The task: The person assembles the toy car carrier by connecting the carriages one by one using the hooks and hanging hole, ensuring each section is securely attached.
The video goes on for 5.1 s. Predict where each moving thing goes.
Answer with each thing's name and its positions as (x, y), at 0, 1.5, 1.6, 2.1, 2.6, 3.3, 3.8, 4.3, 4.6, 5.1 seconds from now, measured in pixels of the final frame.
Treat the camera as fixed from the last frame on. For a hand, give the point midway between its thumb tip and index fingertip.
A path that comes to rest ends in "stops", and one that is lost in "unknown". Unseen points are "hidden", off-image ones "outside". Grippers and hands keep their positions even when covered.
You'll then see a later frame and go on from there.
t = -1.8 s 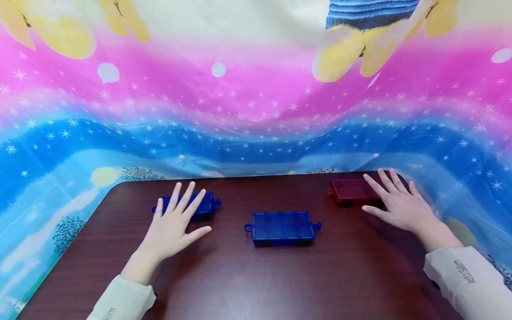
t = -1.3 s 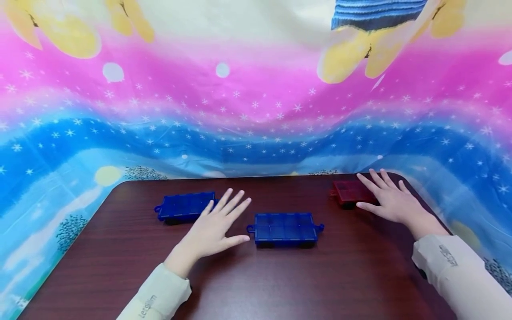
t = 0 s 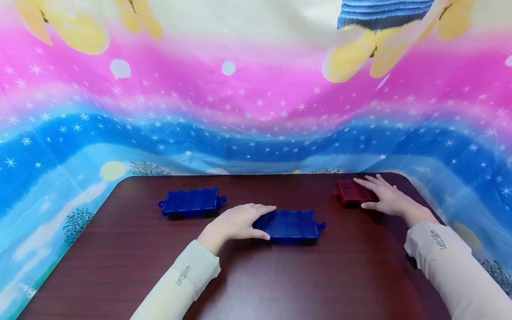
red toy carriage: (362, 191) (362, 199) (362, 199) (358, 205) (357, 215) (356, 221) (358, 225) (359, 226) stops
right hand: (360, 193) (362, 202) (361, 203) (360, 209) (358, 219) (356, 224) (355, 228) (358, 228) (350, 223) (319, 214)

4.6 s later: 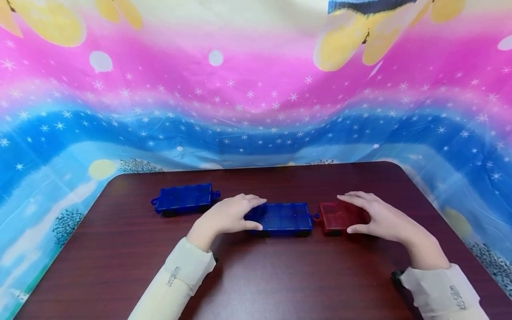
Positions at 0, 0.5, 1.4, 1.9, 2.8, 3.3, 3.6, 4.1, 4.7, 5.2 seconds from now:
blue toy carriage: (185, 199) (185, 199) (185, 199) (186, 198) (184, 200) (187, 203) (187, 204) (191, 212) (203, 219) (208, 220)
left hand: (266, 216) (231, 206) (202, 195) (200, 195) (200, 199) (202, 202) (202, 204) (207, 214) (219, 221) (226, 222)
right hand: (345, 214) (313, 207) (277, 218) (279, 220) (284, 222) stops

